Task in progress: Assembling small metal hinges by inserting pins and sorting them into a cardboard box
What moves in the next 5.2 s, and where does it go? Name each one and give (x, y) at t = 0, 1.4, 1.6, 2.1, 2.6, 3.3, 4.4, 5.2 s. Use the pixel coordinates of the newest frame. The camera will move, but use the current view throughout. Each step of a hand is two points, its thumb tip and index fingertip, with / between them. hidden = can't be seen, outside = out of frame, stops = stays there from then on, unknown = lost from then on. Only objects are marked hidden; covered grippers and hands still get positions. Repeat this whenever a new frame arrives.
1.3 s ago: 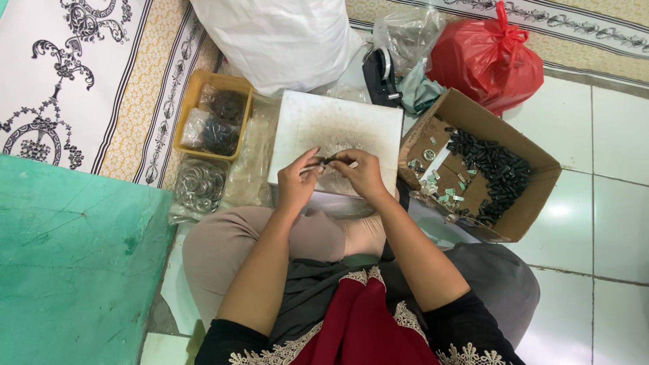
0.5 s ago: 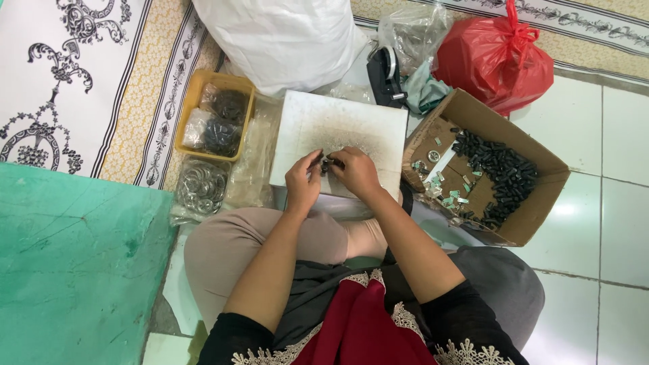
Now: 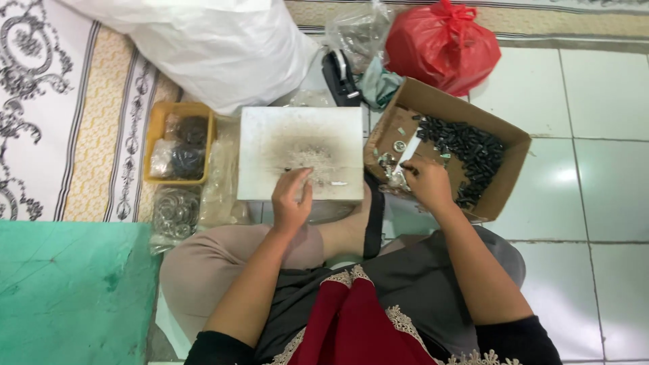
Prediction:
small dark metal hand tool: hidden hidden (401, 153) (371, 184) (333, 215) (306, 209) (272, 157) (270, 164)
small black hinge piece with pin: hidden hidden hidden (384, 177) (353, 214) (325, 205) (288, 161) (286, 162)
left hand: (310, 180)/(313, 169) (392, 166)/(388, 157) (403, 157)/(403, 145) (380, 183)/(379, 177) (348, 218)/(347, 209) (322, 211)/(320, 203) (269, 159)/(270, 147) (273, 166)/(271, 154)
right hand: (406, 172)/(403, 166) (397, 165)/(392, 155) (401, 158)/(402, 148) (386, 180)/(386, 176) (358, 210)/(355, 208) (329, 206)/(327, 202) (293, 157)/(293, 152) (347, 158)/(343, 150)

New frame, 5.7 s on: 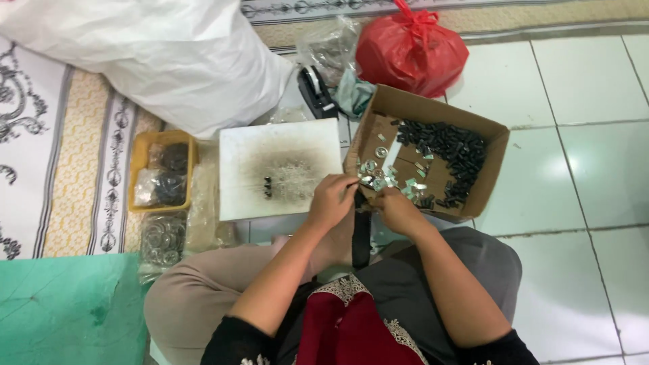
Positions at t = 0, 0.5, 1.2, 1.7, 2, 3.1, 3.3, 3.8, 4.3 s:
small dark metal hand tool: (356, 184) hidden hidden hidden hidden hidden hidden hidden (400, 180)
left hand: (357, 185)/(359, 179) (369, 180)/(367, 178) (370, 167)/(370, 155) (373, 175)/(376, 167) (381, 182)/(383, 173) (391, 196)/(389, 199) (390, 197)/(388, 199) (392, 190)/(389, 189) (414, 183)/(406, 177)
right hand: (380, 210)/(372, 208) (396, 182)/(393, 176) (387, 176)/(379, 165) (417, 188)/(419, 188) (405, 185)/(407, 187) (441, 190)/(446, 185) (441, 195)/(448, 187) (415, 191)/(418, 185) (408, 177)/(412, 165)

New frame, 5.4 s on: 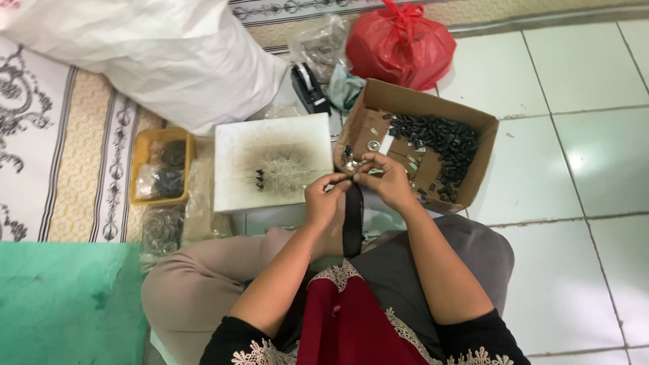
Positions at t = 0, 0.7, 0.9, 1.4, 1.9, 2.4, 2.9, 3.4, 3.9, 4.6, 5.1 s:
small dark metal hand tool: (334, 185) (264, 211) (263, 207) (245, 190) (244, 196) hidden hidden hidden hidden (356, 186) (323, 209)
small black hinge piece with pin: (351, 176) (278, 202) (276, 195) (267, 181) stops
small black hinge piece with pin: hidden hidden hidden hidden hidden hidden hidden hidden hidden (371, 182) (338, 204)
left hand: (348, 181)/(344, 174) (275, 207)/(273, 201) (273, 199)/(270, 194) (253, 194)/(240, 181) (251, 198)/(240, 183) (285, 203)/(285, 194) (409, 170)/(413, 167) (402, 179)/(399, 178) (401, 168)/(402, 162) (366, 184)/(361, 180) (340, 205)/(336, 200)
right hand: (356, 177)/(361, 158) (282, 202)/(285, 189) (279, 194)/(280, 187) (268, 182)/(269, 177) (271, 187)/(269, 175) (409, 183)/(405, 180) (424, 199)/(411, 202) (413, 173)/(407, 163) (411, 163)/(408, 159) (371, 184)/(375, 178) (345, 198)/(343, 196)

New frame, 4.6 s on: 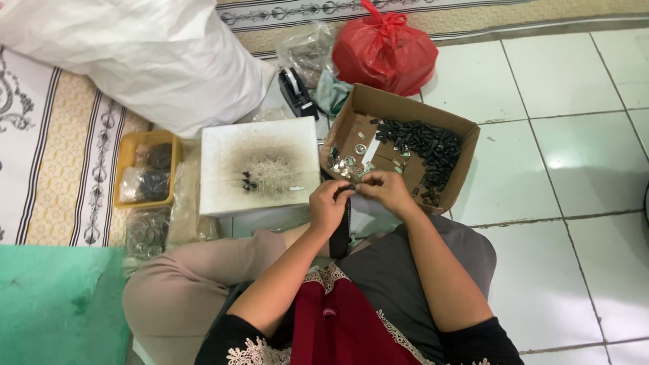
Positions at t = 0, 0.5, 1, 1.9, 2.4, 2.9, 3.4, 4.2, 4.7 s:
small dark metal hand tool: (342, 190) (309, 213) (298, 216) (272, 211) (260, 208) (260, 208) (260, 207) (375, 184) hidden
small black hinge piece with pin: (355, 186) (326, 205) (314, 209) (286, 197) (263, 177) (255, 178) stops
left hand: (352, 188)/(347, 184) (325, 209)/(322, 204) (315, 213)/(310, 207) (283, 203)/(282, 198) (264, 202)/(259, 196) (263, 200)/(262, 196) (263, 203)/(261, 196) (383, 181)/(384, 178) (379, 182)/(379, 180)
right hand: (356, 188)/(360, 182) (330, 202)/(329, 199) (317, 208)/(317, 206) (289, 201)/(290, 192) (267, 178)/(267, 171) (259, 179)/(258, 173) (265, 179)/(259, 171) (409, 192)/(408, 184) (403, 192)/(403, 178)

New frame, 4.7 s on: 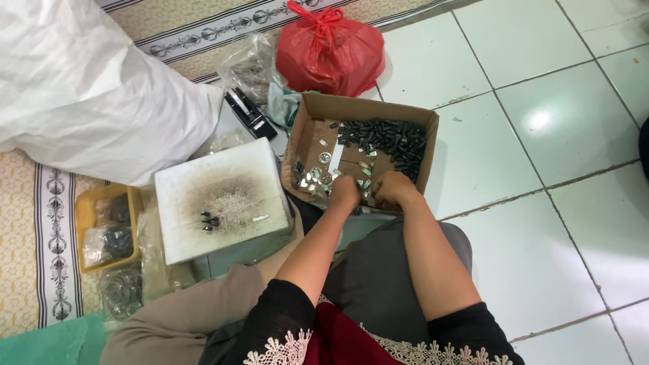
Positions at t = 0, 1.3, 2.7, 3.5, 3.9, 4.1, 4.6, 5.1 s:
small dark metal hand tool: hidden (324, 195) (242, 260) (235, 239) (237, 238) (236, 239) (253, 251) (360, 190)
small black hinge piece with pin: hidden (336, 185) (247, 254) (211, 212) stops
left hand: (353, 192)/(353, 190) (330, 193)/(328, 187) (257, 257)/(253, 249) (244, 239)/(236, 231) (244, 238)/(238, 232) (242, 239)/(238, 232) (263, 250)/(260, 244) (363, 193)/(365, 188)
right hand: (375, 204)/(374, 188) (336, 189)/(340, 180) (250, 254)/(249, 247) (219, 209)/(219, 204) (223, 211)/(219, 205) (232, 206)/(228, 200) (361, 214)/(368, 206) (367, 231)/(356, 234)

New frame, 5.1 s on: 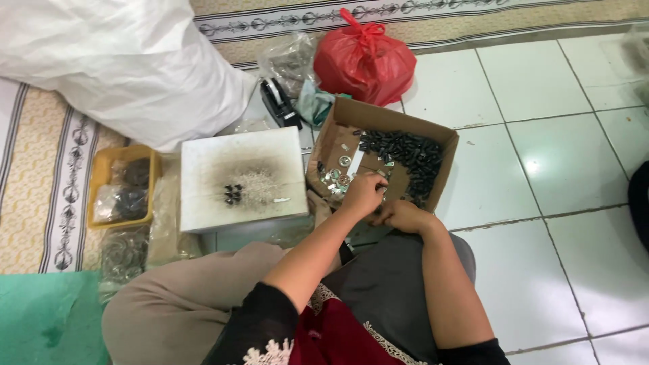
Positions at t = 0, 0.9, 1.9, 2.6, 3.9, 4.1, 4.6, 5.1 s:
small dark metal hand tool: (380, 187) hidden (293, 223) (272, 229) (257, 208) stops
small black hinge piece with pin: hidden hidden (307, 212) (286, 220) (264, 197) (254, 184) (235, 179) (235, 180)
left hand: (382, 190)/(385, 185) (369, 196)/(370, 192) (307, 218)/(302, 214) (285, 221)/(282, 220) (263, 212)/(255, 201) (267, 210)/(256, 202) (267, 210)/(257, 201) (265, 210)/(261, 204)
right hand: (384, 224)/(372, 226) (378, 192)/(376, 189) (310, 211)/(312, 205) (290, 220)/(289, 215) (269, 197)/(271, 189) (256, 186)/(259, 177) (238, 179)/(240, 172) (274, 176)/(271, 167)

